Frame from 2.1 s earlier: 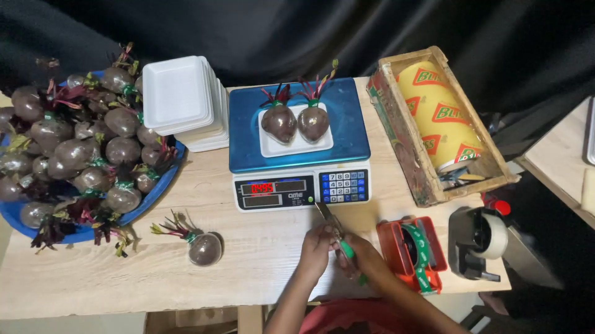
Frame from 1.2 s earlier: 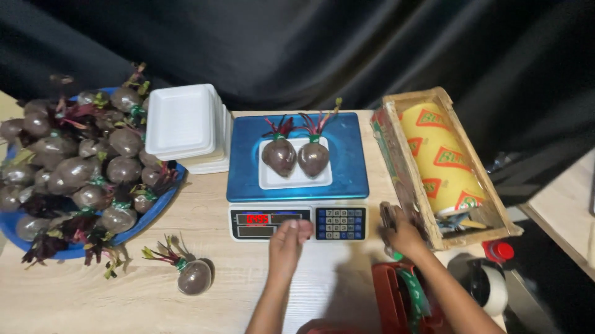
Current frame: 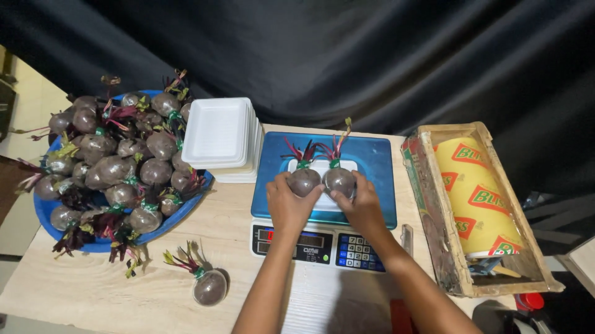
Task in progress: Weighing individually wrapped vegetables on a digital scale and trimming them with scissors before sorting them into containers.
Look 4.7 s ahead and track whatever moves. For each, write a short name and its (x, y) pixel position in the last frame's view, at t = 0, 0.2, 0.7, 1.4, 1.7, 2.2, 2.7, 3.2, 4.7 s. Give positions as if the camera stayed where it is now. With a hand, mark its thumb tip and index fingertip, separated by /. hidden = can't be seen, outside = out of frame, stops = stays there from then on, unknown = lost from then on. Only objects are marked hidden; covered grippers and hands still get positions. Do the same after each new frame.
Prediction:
wrapped beet with one long stem: (339, 183) (340, 186) (338, 185) (351, 187) (338, 186) (336, 188) (334, 186) (406, 165) (330, 169)
left hand: (322, 190)/(289, 175) (322, 188)/(289, 173) (319, 190)/(289, 171) (317, 193)/(297, 165) (319, 185)/(292, 168) (317, 194)/(290, 171) (315, 196)/(291, 169) (298, 201)/(317, 170) (313, 208)/(293, 172)
right hand: (335, 193)/(355, 173) (329, 200)/(354, 183) (326, 201)/(350, 178) (340, 201)/(361, 178) (333, 197)/(351, 177) (325, 199)/(350, 178) (319, 200)/(346, 170) (416, 163)/(404, 162) (328, 163)/(327, 143)

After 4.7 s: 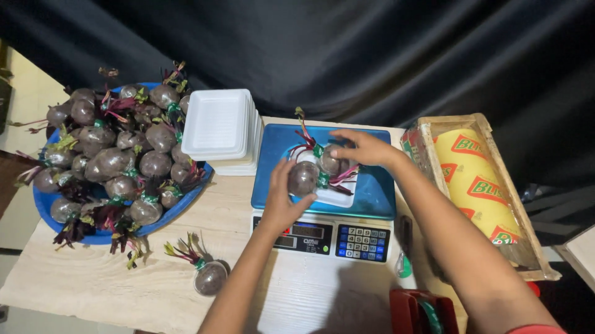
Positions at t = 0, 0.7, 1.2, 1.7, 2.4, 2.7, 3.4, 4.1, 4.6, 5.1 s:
wrapped beet with short red stems: (303, 178) (304, 179) (304, 179) (304, 179) (310, 172) (259, 198) (2, 302) (2, 284) stops
wrapped beet with one long stem: (333, 160) (336, 162) (336, 162) (336, 162) (338, 157) (304, 175) (29, 273) (44, 258) stops
white foam tray: (324, 182) (324, 182) (324, 182) (324, 182) (333, 172) (295, 190) (30, 290) (38, 273) stops
left hand: (316, 198)/(295, 162) (196, 235)/(197, 261) (197, 250)/(195, 280) (242, 216)/(233, 221) (308, 163)/(295, 158) (262, 188)/(254, 178) outside outside (143, 262)/(141, 265) outside/(139, 328)
right hand: (330, 153)/(329, 134) (426, 172)/(419, 164) (454, 194)/(448, 197) (417, 188)/(406, 193) (366, 157)/(376, 152) (343, 175)/(353, 163) (72, 278)/(83, 258) (108, 286)/(103, 283) (160, 331)/outside outside

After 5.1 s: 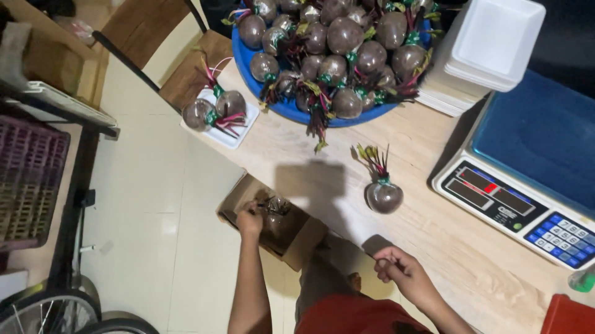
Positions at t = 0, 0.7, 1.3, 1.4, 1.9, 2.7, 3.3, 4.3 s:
white foam tray: (497, 32) (497, 32) (497, 32) (521, 54) (534, 156) (536, 142) (545, 145) (544, 146)
wrapped beet with green leaves: (383, 196) (383, 196) (383, 196) (383, 196) (383, 196) (380, 195) (487, 191) (564, 128)
left hand: (256, 208)/(256, 202) (411, 80)/(415, 80) (471, 34)/(461, 27) (492, 54)/(483, 43) (541, 197)/(524, 176) (395, 206)/(360, 179) (504, 211)/(472, 170) (588, 151)/(540, 105)
right hand: (383, 260)/(376, 261) (460, 263)/(454, 252) (497, 228)/(495, 214) (527, 213)/(517, 202) (594, 184)/(588, 176) (593, 170)/outside (529, 184)/(548, 167) (576, 194)/outside

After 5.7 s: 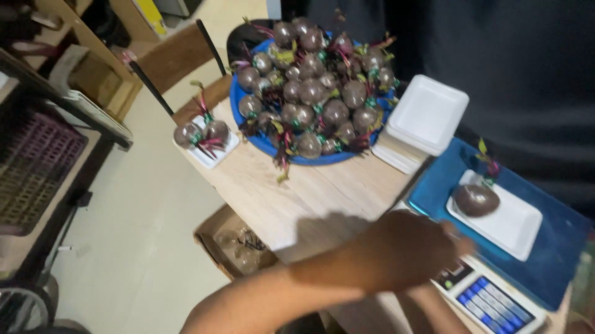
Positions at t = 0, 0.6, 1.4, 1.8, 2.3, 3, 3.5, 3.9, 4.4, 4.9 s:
wrapped beet with dark stems and a yellow leaf: (302, 28) (302, 28) (306, 24) (309, 12) outside (436, 171) (534, 238) (511, 224) stops
left hand: (441, 262)/(452, 252) (266, 115)/(254, 106) (296, 15)/(297, 18) (318, 22)/(303, 20) outside (430, 166)/(432, 146) (482, 219)/(485, 188) (472, 214)/(484, 191) (383, 177)/(382, 161) (354, 203)/(354, 190)
right hand: (387, 246)/(380, 241) (317, 132)/(310, 128) (320, 41)/(321, 24) (313, 58)/(316, 47) (335, 31)/(339, 13) (425, 189)/(447, 168) (519, 232)/(552, 236) (485, 225)/(532, 223) outside outside

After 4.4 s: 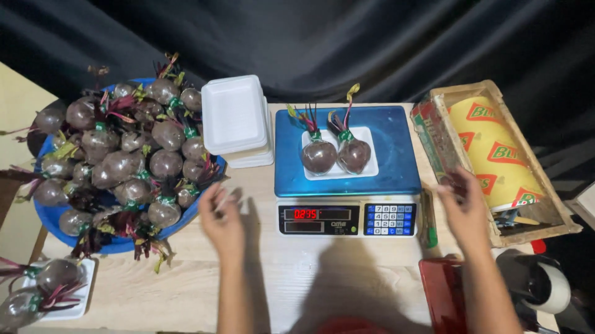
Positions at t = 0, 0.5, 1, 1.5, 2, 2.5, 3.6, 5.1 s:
wrapped beet with dark stems and a yellow leaf: (353, 155) (353, 155) (353, 155) (353, 155) (353, 155) (349, 153) (238, 225) (227, 237)
left hand: (230, 198)/(218, 186) (217, 244)/(208, 235) (247, 243)/(247, 234) (319, 200)/(326, 188) (345, 217)/(356, 223) (344, 258)/(346, 261) (145, 176)/(122, 164) (163, 132)/(171, 120)
right hand: (440, 188)/(456, 168) (464, 212)/(459, 200) (464, 225)/(456, 214) (448, 213)/(439, 205) (410, 188)/(403, 179) (349, 167)/(354, 135) (233, 239)/(248, 210) (229, 259)/(238, 214)

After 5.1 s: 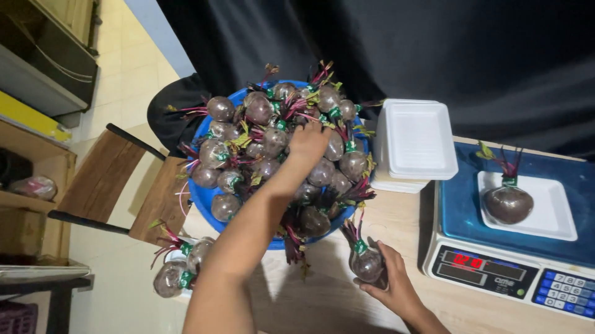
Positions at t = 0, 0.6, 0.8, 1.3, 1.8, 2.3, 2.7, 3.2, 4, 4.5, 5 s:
wrapped beet with thick red stems: hidden (315, 149) (344, 173) (451, 277) (569, 234) (561, 216) (560, 214) (576, 220) (576, 220) (553, 212) (564, 217)
left hand: (318, 142)/(325, 131) (302, 155)/(315, 138) (339, 198)/(349, 152) (421, 284)/(456, 267) (449, 312)/(455, 282) (465, 317)/(477, 289) (483, 314)/(489, 291) (452, 288)/(462, 271) (481, 268)/(473, 290) (515, 218)/(493, 188) (522, 220)/(489, 192)
right hand: (362, 287)/(379, 242) (376, 281)/(391, 243) (385, 261)/(383, 240) (468, 272)/(441, 257) (556, 246)/(581, 217) (544, 217)/(556, 206) (540, 222)/(563, 194) outside outside (534, 220)/(559, 204) (553, 222)/(572, 196)

